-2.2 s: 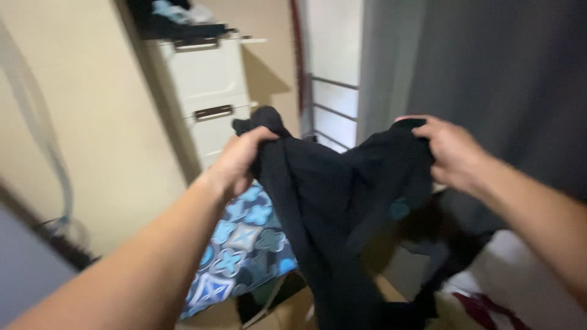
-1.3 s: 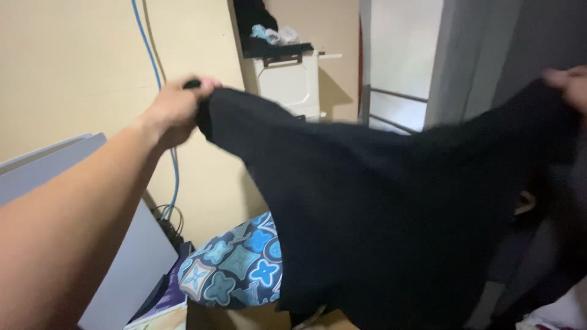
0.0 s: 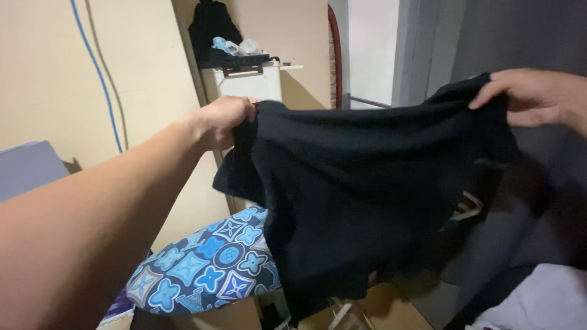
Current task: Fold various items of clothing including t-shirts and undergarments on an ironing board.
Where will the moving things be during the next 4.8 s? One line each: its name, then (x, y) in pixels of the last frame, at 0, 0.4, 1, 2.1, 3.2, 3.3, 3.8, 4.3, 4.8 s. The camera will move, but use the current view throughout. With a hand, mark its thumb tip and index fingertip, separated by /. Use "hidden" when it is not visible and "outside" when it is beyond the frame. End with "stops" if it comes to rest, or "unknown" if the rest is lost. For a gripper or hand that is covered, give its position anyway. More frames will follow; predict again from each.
black polo shirt: (362, 188) (381, 202) (340, 184) (276, 177) (326, 139) (316, 168) (253, 218) (244, 223) (277, 193)
left hand: (257, 115)/(270, 112) (300, 118)/(292, 106) (279, 43)/(305, 51) (274, 43)/(267, 51) (185, 93)/(181, 90) (183, 104)/(185, 104) (189, 145)/(198, 129) (179, 136)/(173, 141) (156, 135)/(158, 134)
right hand: (491, 96)/(495, 103) (493, 110)/(493, 94) (382, 174)/(362, 176) (293, 181)/(281, 171) (415, 92)/(419, 91) (430, 81)/(423, 91) (333, 253)/(326, 230) (308, 230)/(315, 225) (370, 138)/(375, 139)

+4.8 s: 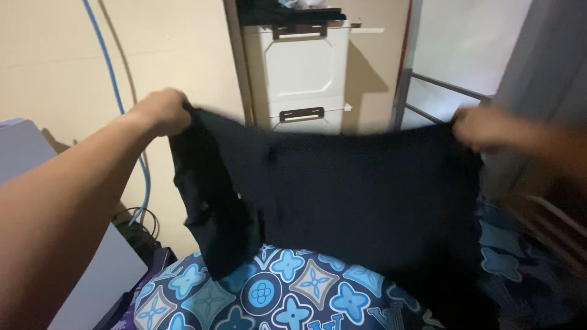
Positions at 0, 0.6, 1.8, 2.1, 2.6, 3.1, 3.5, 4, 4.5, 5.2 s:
black polo shirt: (335, 197) (320, 159) (368, 257) (361, 243) (355, 244) (351, 239) (346, 237) (338, 166) (327, 167) (321, 163)
left hand: (187, 123)/(189, 120) (187, 142)/(183, 132) (217, 259)/(223, 242) (200, 210)/(209, 213) (230, 252)/(202, 263) (190, 255)/(192, 262) (182, 263)/(183, 272) (184, 138)/(185, 147) (167, 132)/(175, 139) (153, 137)/(158, 146)
right hand: (458, 128)/(462, 128) (471, 85)/(473, 78) (563, 270)/(550, 257) (529, 212)/(545, 224) (556, 296)/(520, 278) (527, 261)/(535, 266) (514, 237)/(518, 246) (503, 97)/(502, 104) (485, 110)/(482, 114) (491, 101)/(486, 105)

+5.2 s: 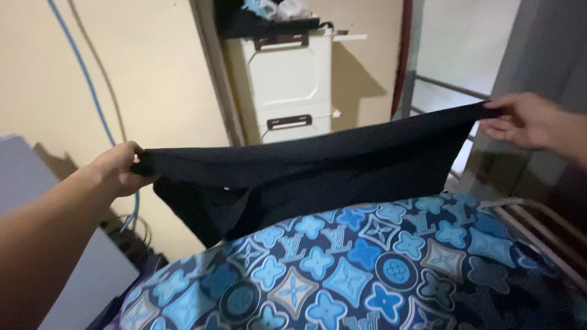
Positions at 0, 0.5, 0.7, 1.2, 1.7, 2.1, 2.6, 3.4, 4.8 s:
black polo shirt: (316, 174) (343, 242) (344, 252) (339, 251) (313, 254) (297, 254) (297, 248) (352, 260) (334, 250)
left hand: (141, 154)/(148, 162) (147, 275)/(147, 291) outside/(164, 317) (201, 251)/(195, 249) (199, 253)/(194, 245) (211, 242)/(203, 245) (201, 262)/(209, 244) (220, 314)/(223, 307) (227, 222)/(223, 224)
right hand: (493, 105)/(488, 109) (523, 245)/(524, 239) (518, 269)/(532, 270) (453, 229)/(444, 219) (257, 243)/(263, 236) (249, 243)/(251, 241) (241, 251)/(237, 242) (328, 300)/(315, 294) (404, 198)/(414, 195)

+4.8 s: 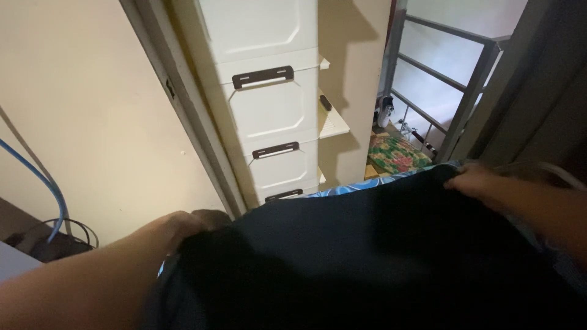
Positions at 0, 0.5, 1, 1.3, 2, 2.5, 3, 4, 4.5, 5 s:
black polo shirt: (353, 261) (366, 277) outside outside outside outside (426, 315) outside (315, 305) (313, 290)
left hand: (205, 225)/(201, 225) (197, 215)/(196, 219) (156, 291)/(173, 282) outside outside outside (204, 320)/(192, 303) (271, 240)/(287, 232) (233, 303)/(231, 250) (299, 293)/(293, 251)
right hand: (447, 187)/(456, 181) (490, 171)/(500, 167) outside outside outside outside outside outside/(294, 285) (383, 317)/(383, 267) (304, 293)/(310, 249)

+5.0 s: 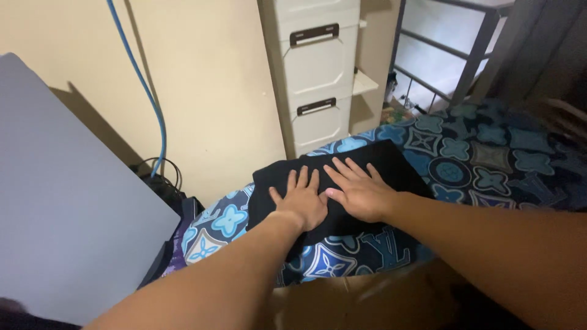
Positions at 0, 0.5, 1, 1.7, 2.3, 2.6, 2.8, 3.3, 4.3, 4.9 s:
black polo shirt: (335, 192) (322, 201) (330, 188) (318, 189) (275, 195) (285, 188) (291, 189) (314, 187) outside hidden
left hand: (325, 193)/(315, 170) (324, 208)/(298, 176) (320, 182)/(304, 161) (310, 154)/(312, 154) (248, 173)/(250, 180) (250, 155)/(241, 152) (277, 175)/(273, 161) (280, 178)/(277, 188) outside unknown
right hand: (329, 193)/(328, 166) (370, 198)/(370, 169) (343, 182)/(345, 157) (349, 138)/(340, 140) (262, 196)/(256, 170) (267, 197)/(273, 163) (280, 200)/(280, 164) (323, 175)/(326, 188) unknown

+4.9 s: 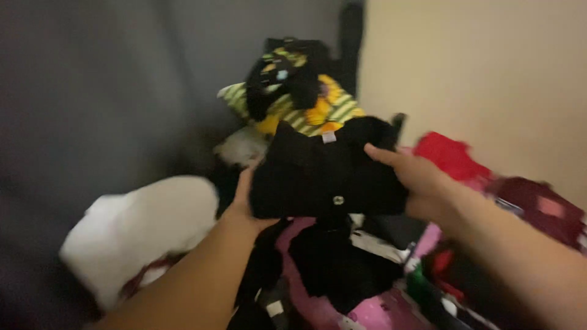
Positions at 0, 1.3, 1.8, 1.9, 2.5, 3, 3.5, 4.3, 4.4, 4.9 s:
black polo shirt: (328, 172) (388, 210) (450, 218) (466, 222) (530, 259) (460, 232) (430, 182) (420, 212) stops
left hand: (274, 138)/(309, 154) (355, 183)/(359, 188) (419, 189)/(419, 176) (438, 190)/(435, 175) (496, 225)/(469, 208) (428, 222)/(420, 199) (401, 166)/(404, 157) (373, 183)/(365, 183) (363, 196)/(359, 200) (267, 312)/(264, 302)
right hand: (367, 150)/(356, 160) (441, 188)/(432, 187) (514, 203)/(515, 201) (538, 210)/(539, 209) outside/(583, 231) (506, 237)/(501, 223) (470, 182)/(472, 177) (463, 206)/(449, 213) (442, 215)/(432, 219) (357, 247)/(346, 253)

